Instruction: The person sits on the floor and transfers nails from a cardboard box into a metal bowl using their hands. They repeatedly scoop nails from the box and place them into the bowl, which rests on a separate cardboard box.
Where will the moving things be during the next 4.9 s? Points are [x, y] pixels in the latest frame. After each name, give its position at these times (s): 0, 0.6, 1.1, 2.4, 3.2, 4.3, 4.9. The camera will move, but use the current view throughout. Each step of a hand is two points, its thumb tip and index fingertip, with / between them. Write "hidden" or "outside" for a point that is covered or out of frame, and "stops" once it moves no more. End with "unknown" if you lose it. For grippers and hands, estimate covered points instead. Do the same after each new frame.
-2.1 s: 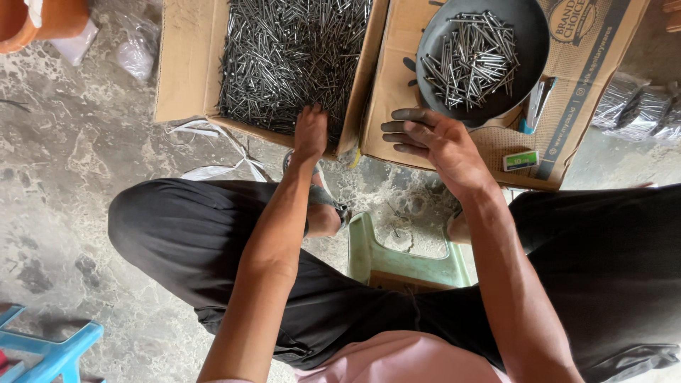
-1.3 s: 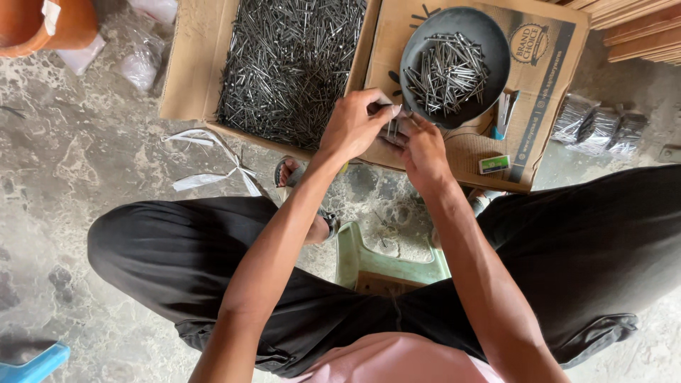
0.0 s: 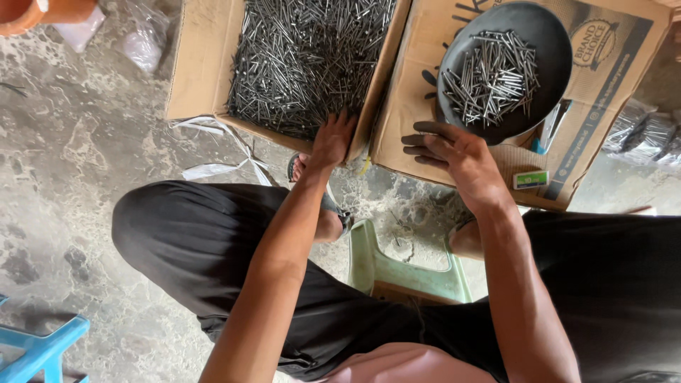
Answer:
small bunch of steel nails: hidden hidden hidden hidden hidden [319, 94] [468, 126]
left hand: [346, 135]/[356, 117] [335, 138]/[339, 134] [326, 127]/[327, 127] [325, 138]/[325, 111] [332, 139]/[336, 123] [318, 99]/[324, 95] [444, 141]/[467, 122]
right hand: [425, 138]/[416, 123] [420, 139]/[412, 125] [412, 146]/[406, 132] [572, 114]/[494, 87] [454, 124]/[420, 109] [424, 141]/[400, 129] [480, 117]/[462, 106]

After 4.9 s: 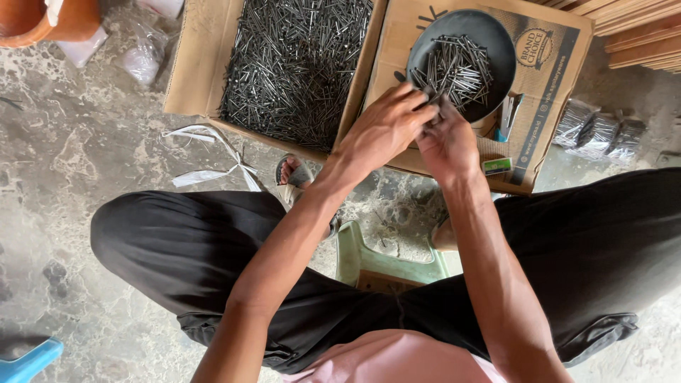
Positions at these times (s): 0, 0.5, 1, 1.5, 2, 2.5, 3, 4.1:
small bunch of steel nails: hidden hidden hidden hidden [320, 121] [352, 100] [425, 116] hidden
left hand: [416, 126]/[433, 107] [316, 106]/[323, 92] [324, 137]/[322, 119] [331, 138]/[333, 122] [320, 124]/[317, 114] [354, 101]/[354, 97] [420, 118]/[428, 70] [323, 143]/[326, 125]
right hand: [443, 100]/[427, 91] [490, 81]/[442, 71] [419, 101]/[399, 93] [411, 109]/[392, 99] [408, 111]/[389, 100] [394, 119]/[392, 102] [443, 102]/[428, 93] [402, 145]/[417, 128]

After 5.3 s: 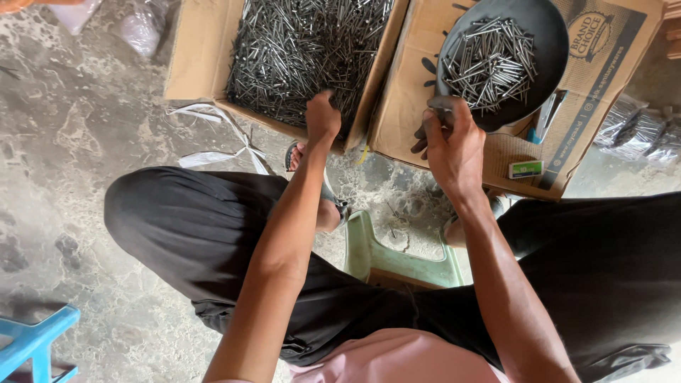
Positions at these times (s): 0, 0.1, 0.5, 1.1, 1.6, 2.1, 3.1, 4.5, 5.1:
small bunch of steel nails: [333, 98] [332, 95] [372, 85] [469, 119] hidden hidden hidden hidden hidden
left hand: [334, 107]/[331, 94] [332, 102]/[332, 85] [366, 82]/[373, 61] [461, 124]/[483, 101] [313, 134]/[325, 109] [333, 130]/[337, 114] [348, 89]/[350, 86] [321, 130]/[325, 120] [336, 132]/[335, 124]
right hand: [433, 113]/[434, 103] [430, 116]/[429, 107] [410, 124]/[400, 127] [492, 99]/[464, 90] [528, 86]/[466, 75] [431, 124]/[416, 104] [405, 139]/[402, 124] [473, 107]/[441, 91] [423, 119]/[406, 111]

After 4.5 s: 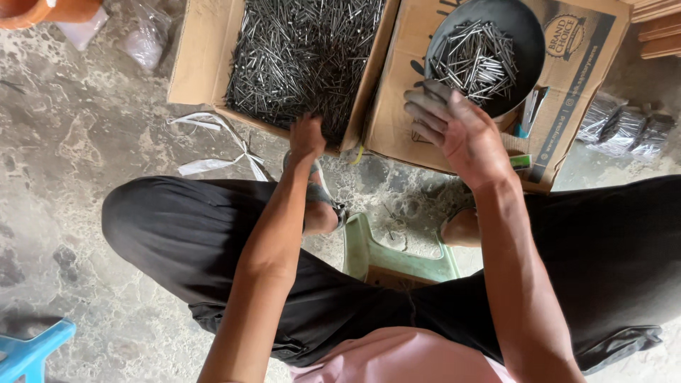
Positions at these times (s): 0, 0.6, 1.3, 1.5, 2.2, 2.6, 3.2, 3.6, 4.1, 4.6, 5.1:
small bunch of steel nails: hidden hidden [318, 101] [349, 92] [443, 102] hidden hidden hidden hidden hidden hidden
small bunch of steel nails: hidden hidden hidden hidden hidden hidden hidden hidden hidden [305, 88] [404, 116]
left hand: [319, 133]/[322, 124] [333, 137]/[332, 129] [321, 104]/[320, 101] [349, 94]/[347, 91] [441, 100]/[450, 85] [363, 71]/[365, 36] [294, 114]/[290, 99] [295, 124]/[293, 117] [301, 104]/[287, 82] [305, 88]/[297, 74] [407, 113]/[413, 94]
right hand: [458, 92]/[430, 83] [413, 108]/[397, 104] [420, 113]/[405, 106] [412, 119]/[414, 103] [438, 110]/[437, 97] [483, 91]/[467, 76] [424, 110]/[413, 94] [400, 122]/[391, 108] [371, 140]/[366, 128] [375, 140]/[371, 128] [421, 102]/[399, 97]

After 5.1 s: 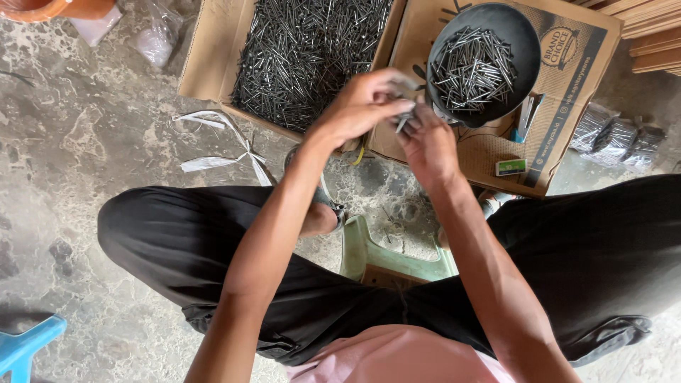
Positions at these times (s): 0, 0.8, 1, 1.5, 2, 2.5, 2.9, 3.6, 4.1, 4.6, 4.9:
small bunch of steel nails: hidden hidden hidden hidden [365, 93] [457, 93] hidden hidden hidden hidden hidden
small bunch of steel nails: hidden hidden hidden hidden hidden hidden hidden hidden [365, 92] [430, 101] hidden
left hand: [408, 112]/[414, 95] [287, 112]/[287, 92] [298, 127]/[294, 109] [304, 119]/[298, 112] [361, 95]/[367, 87] [420, 78]/[420, 63] [304, 116]/[297, 96] [301, 118]/[305, 109] [366, 94]/[375, 76] [414, 88]/[413, 87] [307, 88]/[310, 79]
right hand: [421, 103]/[400, 98] [484, 75]/[464, 67] [444, 89]/[427, 84] [413, 106]/[403, 99] [406, 110]/[399, 105] [491, 73]/[446, 71] [503, 66]/[439, 74] [483, 72]/[432, 78] [410, 110]/[413, 88] [456, 81]/[422, 88] [517, 71]/[450, 55]

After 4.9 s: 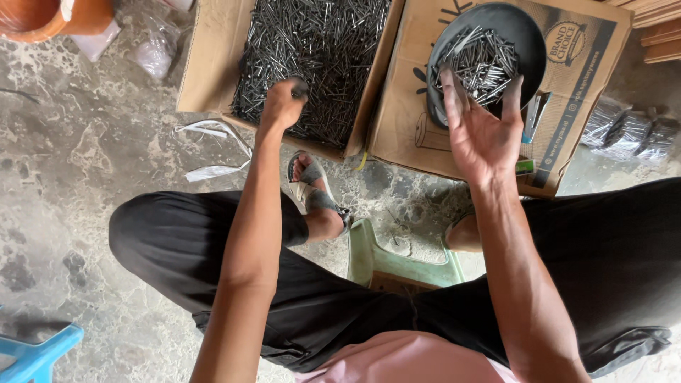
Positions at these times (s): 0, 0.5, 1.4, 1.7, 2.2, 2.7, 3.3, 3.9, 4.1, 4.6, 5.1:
small bunch of steel nails: hidden hidden hidden hidden [297, 114] [310, 105] [398, 126] hidden hidden hidden hidden
left hand: [306, 99]/[308, 89] [296, 127]/[305, 110] [308, 140]/[312, 123] [309, 139]/[311, 133] [300, 118]/[304, 112] [309, 101]/[311, 98] [394, 114]/[402, 102] [310, 139]/[310, 114] [306, 139]/[310, 124] [310, 145]/[311, 133] [310, 139]/[315, 129]
right hand: [522, 83]/[450, 65] [497, 79]/[444, 70] [435, 105]/[405, 104] [433, 104]/[403, 105] [431, 105]/[398, 105] [425, 109]/[398, 109] [404, 126]/[398, 128] [442, 95]/[416, 99] [437, 97]/[411, 100] [438, 99]/[412, 101] [431, 98]/[405, 101]

